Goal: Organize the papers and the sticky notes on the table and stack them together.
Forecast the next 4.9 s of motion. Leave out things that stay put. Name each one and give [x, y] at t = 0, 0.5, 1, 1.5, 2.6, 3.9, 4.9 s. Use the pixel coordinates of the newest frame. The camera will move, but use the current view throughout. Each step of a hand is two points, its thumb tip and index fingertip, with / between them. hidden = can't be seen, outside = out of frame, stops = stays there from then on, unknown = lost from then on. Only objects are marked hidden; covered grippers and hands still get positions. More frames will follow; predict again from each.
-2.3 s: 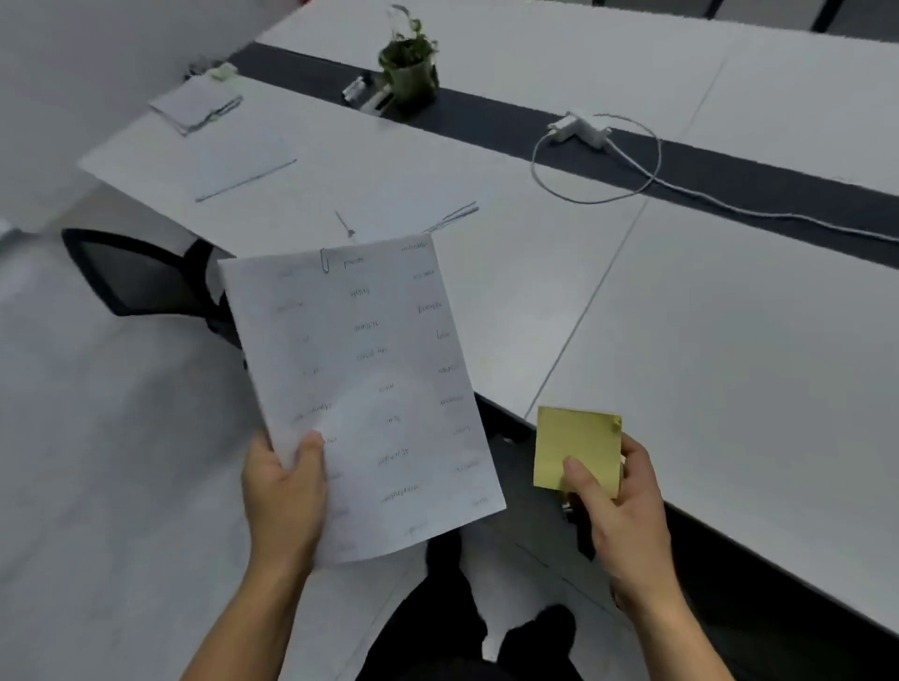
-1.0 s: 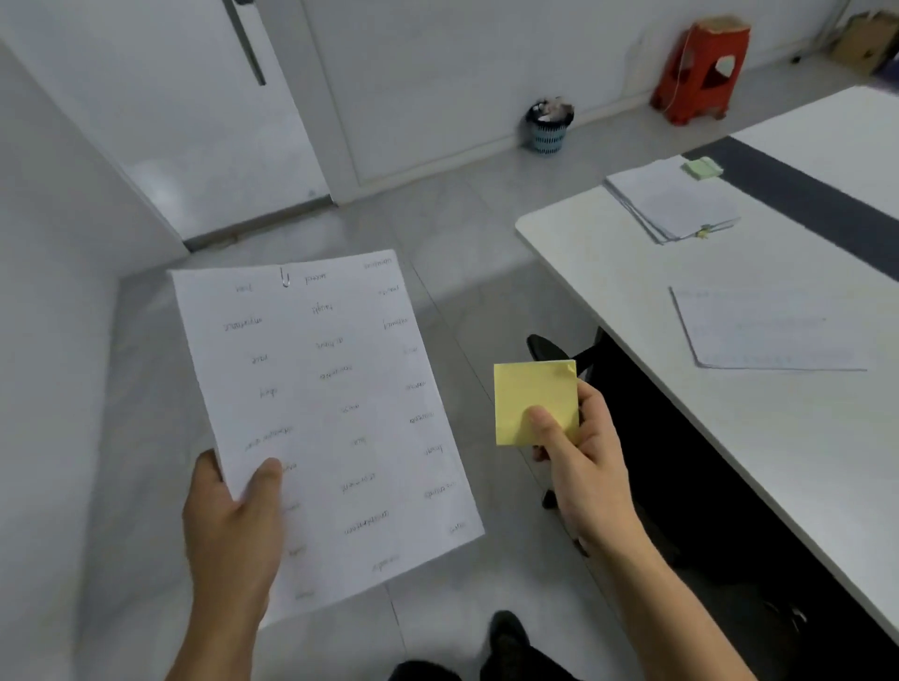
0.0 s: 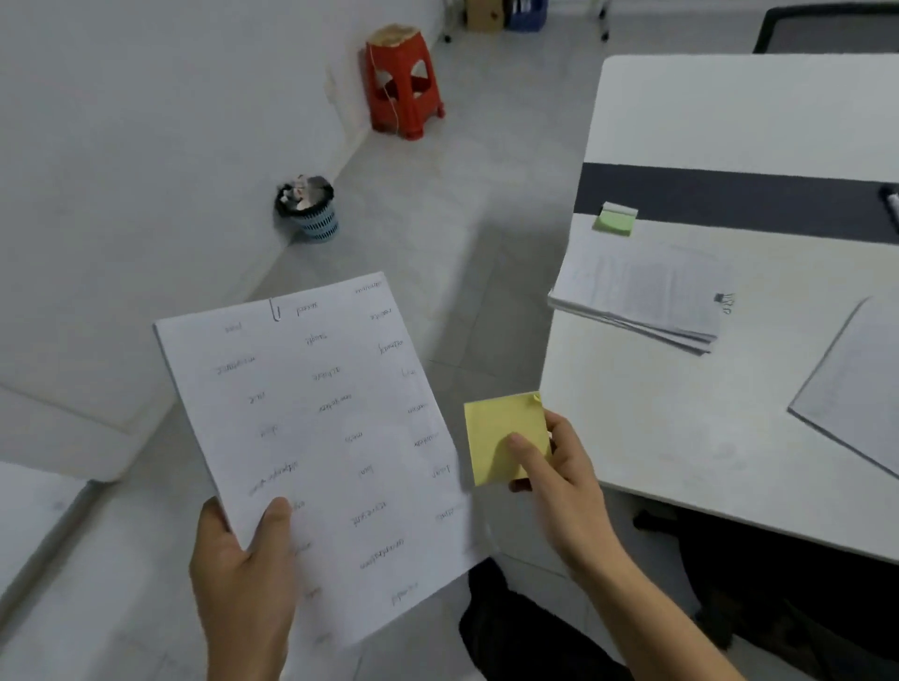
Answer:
paper-clipped sheets with widely spaced handwritten words: [323, 452] [356, 197] [527, 133] [623, 138] [628, 270] [631, 268] [635, 279]
yellow sticky note pad: [507, 437] [449, 204] [535, 214] [627, 188] [607, 294] [614, 213] [617, 210]
left hand: [279, 500]/[269, 496] [322, 207]/[315, 193] [503, 121]/[510, 112] [603, 119]/[617, 108] [624, 229]/[642, 240] [595, 196]/[602, 207] [646, 249]/[646, 254]
right hand: [513, 439]/[515, 418] [453, 203]/[458, 191] [538, 212]/[551, 209] [641, 187]/[642, 187] [615, 298]/[611, 304] [601, 221]/[612, 228] [636, 315]/[648, 347]

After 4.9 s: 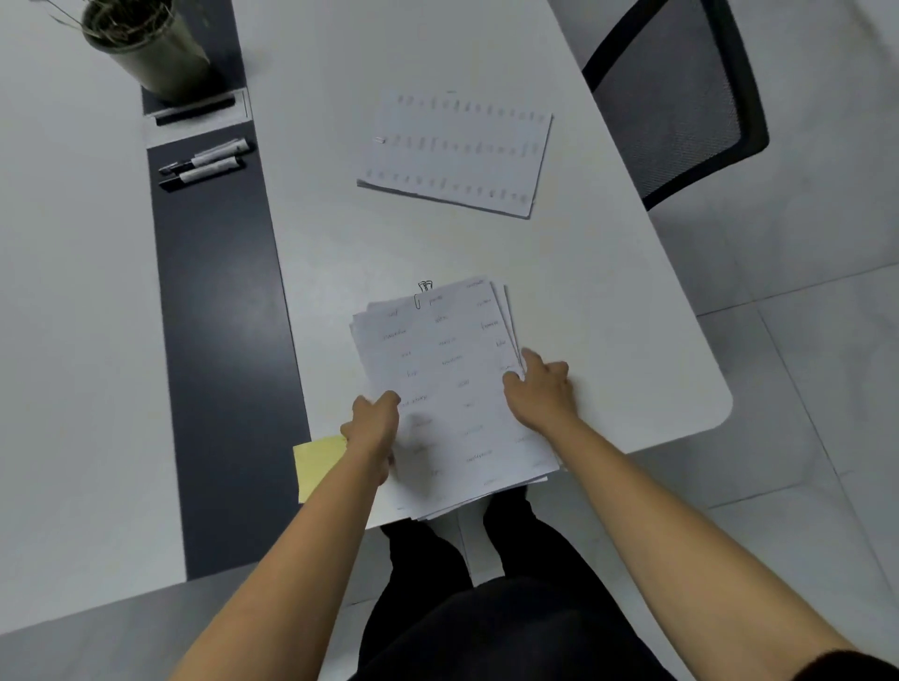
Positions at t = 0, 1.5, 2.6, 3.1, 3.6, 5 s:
paper-clipped sheets with widely spaced handwritten words: [454, 393] [450, 342] stops
paper-clipped sheets with dense handwritten word columns: [457, 154] [457, 154] [457, 154] [457, 154] [457, 154] [519, 89]
left hand: [388, 399]/[371, 399] outside outside outside outside outside/[526, 39]
right hand: [512, 372]/[528, 347] outside outside outside outside outside

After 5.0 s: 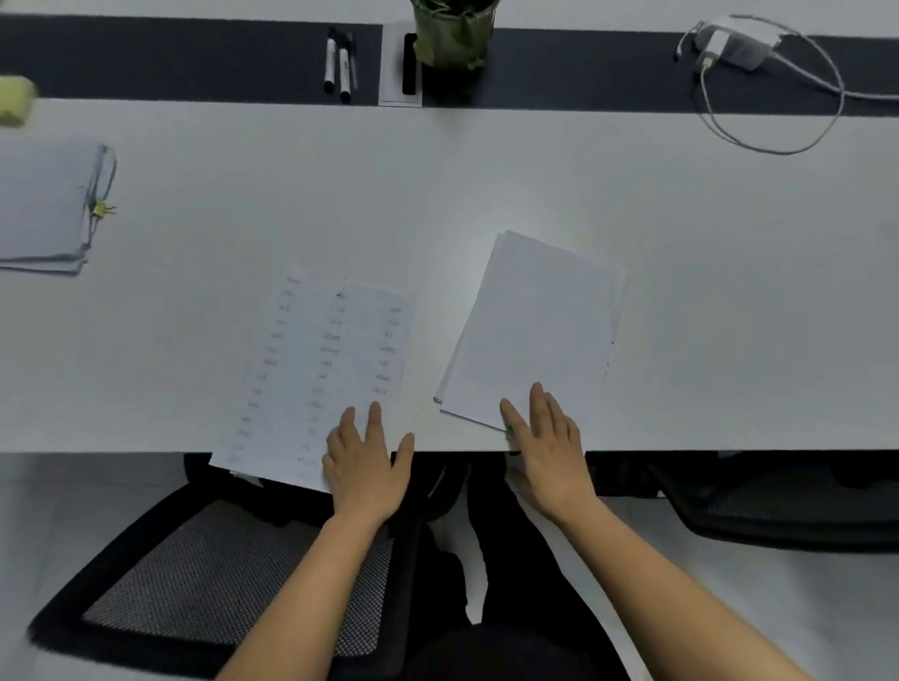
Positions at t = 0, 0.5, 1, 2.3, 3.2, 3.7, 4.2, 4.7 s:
paper-clipped sheets with dense handwritten word columns: [323, 382] [326, 381] [310, 390] [321, 380] [325, 384] [329, 378] [289, 384] outside
blank sheets with teal binder clip: [534, 337] [519, 320] [482, 362] [501, 312] [495, 339] [451, 370] [447, 371] [224, 442]
left hand: [406, 434]/[366, 402] [324, 443]/[302, 454] [318, 448]/[290, 438] [331, 442]/[313, 436] [339, 439]/[320, 433] [352, 436]/[336, 430] [303, 438]/[282, 434] outside
right hand: [515, 477]/[511, 405] [547, 399]/[526, 363] [588, 356]/[603, 333] [562, 299]/[574, 255] [533, 313]/[545, 273] [484, 369]/[538, 338] [510, 336]/[493, 330] [216, 499]/[200, 480]

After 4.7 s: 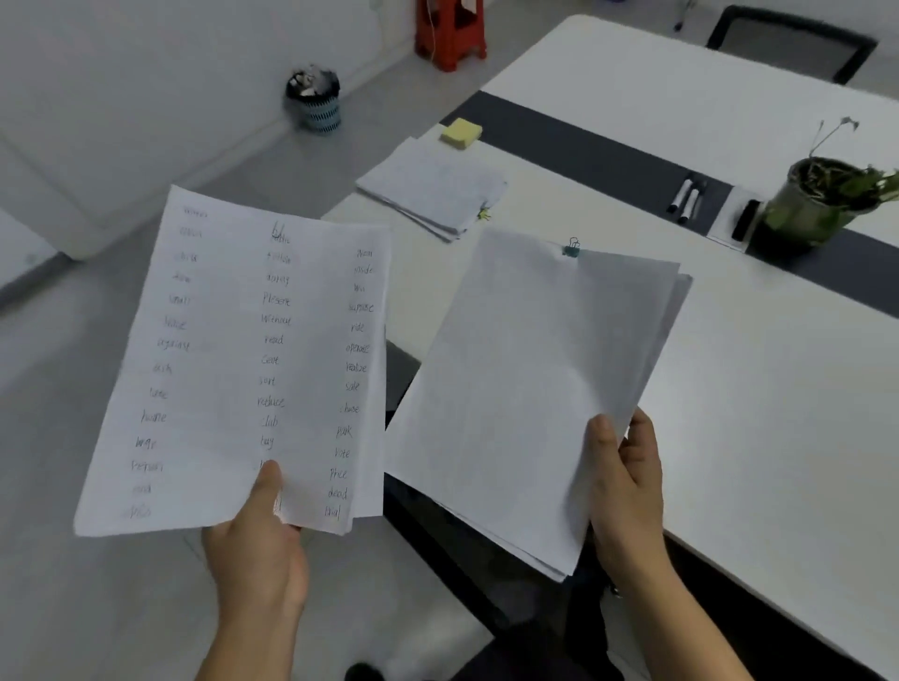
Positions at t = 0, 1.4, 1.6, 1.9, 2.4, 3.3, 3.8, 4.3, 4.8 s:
paper-clipped sheets with dense handwritten word columns: [246, 368] hidden hidden outside outside [416, 115] [416, 157] [420, 167] [420, 164]
blank sheets with teal binder clip: [534, 393] hidden hidden [351, 130] [426, 187] [465, 104] hidden hidden hidden

